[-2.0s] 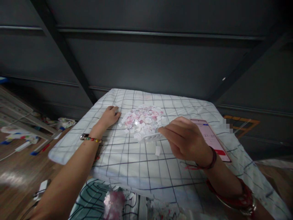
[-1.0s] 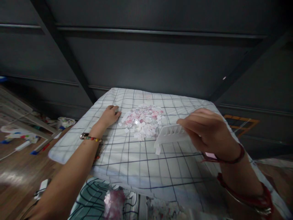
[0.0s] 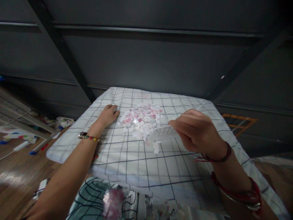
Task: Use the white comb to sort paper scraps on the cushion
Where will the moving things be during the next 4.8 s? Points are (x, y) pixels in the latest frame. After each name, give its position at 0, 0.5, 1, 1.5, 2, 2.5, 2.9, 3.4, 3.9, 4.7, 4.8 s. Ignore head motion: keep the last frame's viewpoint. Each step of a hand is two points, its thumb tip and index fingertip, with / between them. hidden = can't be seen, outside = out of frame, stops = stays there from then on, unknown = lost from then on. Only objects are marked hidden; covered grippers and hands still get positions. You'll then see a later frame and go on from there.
white plastic comb: (163, 133) (166, 137) (164, 135) (154, 134) (151, 135) (154, 131) (160, 131) (161, 132) (168, 133) (157, 137) (164, 137)
right hand: (178, 127)/(168, 131) (181, 129)/(170, 132) (179, 130)/(167, 132) (173, 131)/(160, 134) (170, 131)/(157, 136) (175, 127)/(162, 131) (182, 125)/(169, 129) (182, 125)/(168, 129) (183, 124)/(173, 129) (176, 131)/(163, 135) (178, 130)/(166, 135)

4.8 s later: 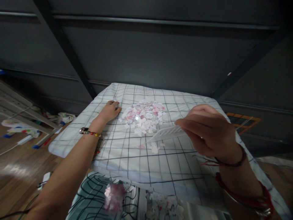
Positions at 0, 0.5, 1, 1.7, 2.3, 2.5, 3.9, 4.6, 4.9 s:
white plastic comb: (168, 133) (167, 127) (162, 130) (165, 127) (164, 129) (161, 133) (156, 129) (160, 128) (159, 128)
right hand: (183, 126)/(170, 131) (186, 123)/(172, 126) (182, 127)/(168, 130) (185, 123)/(171, 125) (181, 125)/(169, 128) (179, 127)/(166, 130) (176, 127)/(161, 129) (180, 125)/(167, 126) (180, 126)/(167, 127)

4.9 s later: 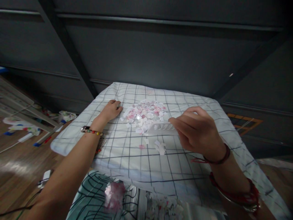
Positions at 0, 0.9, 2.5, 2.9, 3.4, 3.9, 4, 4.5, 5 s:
white plastic comb: (161, 128) (157, 127) (170, 131) (168, 132) (175, 137) (169, 120) (170, 122) (172, 125) (176, 123)
small cluster of white paper scraps: (161, 147) (161, 147) (159, 148) (159, 149) (163, 156) (166, 160) stops
right hand: (182, 126)/(169, 126) (176, 127)/(162, 128) (186, 122)/(179, 128) (182, 122)/(176, 129) (183, 125)/(181, 132) (184, 116)/(175, 121) (185, 118)/(177, 123) (191, 119)/(181, 123) (193, 119)/(183, 123)

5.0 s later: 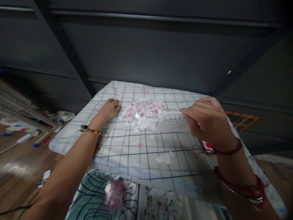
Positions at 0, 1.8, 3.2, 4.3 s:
white plastic comb: (174, 121) (177, 134) (172, 123) (172, 120)
right hand: (191, 116)/(181, 120) (186, 121)/(182, 128) (183, 117)/(177, 122) (185, 113)/(179, 117)

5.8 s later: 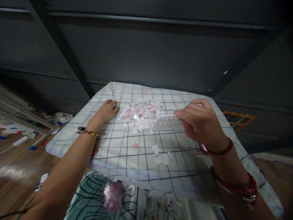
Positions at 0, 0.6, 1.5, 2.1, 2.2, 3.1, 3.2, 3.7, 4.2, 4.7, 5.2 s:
white plastic comb: (167, 122) (162, 124) (171, 130) (168, 117) (167, 118) (155, 129) (156, 127) (151, 128) (151, 129) (150, 131) (149, 134)
right hand: (185, 118)/(174, 121) (181, 121)/(168, 125) (186, 119)/(179, 126) (188, 112)/(175, 117) (189, 113)/(175, 117) (175, 121)/(160, 127) (175, 121)/(160, 127) (173, 122)/(158, 128) (171, 122)/(158, 130) (171, 124)/(157, 131) (167, 125)/(156, 132)

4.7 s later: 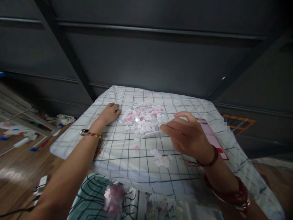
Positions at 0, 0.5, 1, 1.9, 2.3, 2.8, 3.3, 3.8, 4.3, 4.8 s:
white plastic comb: (152, 134) (151, 137) (162, 136) (160, 131) (148, 130) (153, 133) (153, 129) (150, 129) (150, 129) (147, 133)
right hand: (171, 127)/(158, 134) (168, 128)/(157, 135) (181, 126)/(170, 133) (179, 126)/(166, 130) (171, 125)/(158, 131) (169, 126)/(158, 132) (172, 125)/(157, 129) (170, 125)/(156, 130) (170, 124)/(157, 129) (167, 126)/(155, 132)

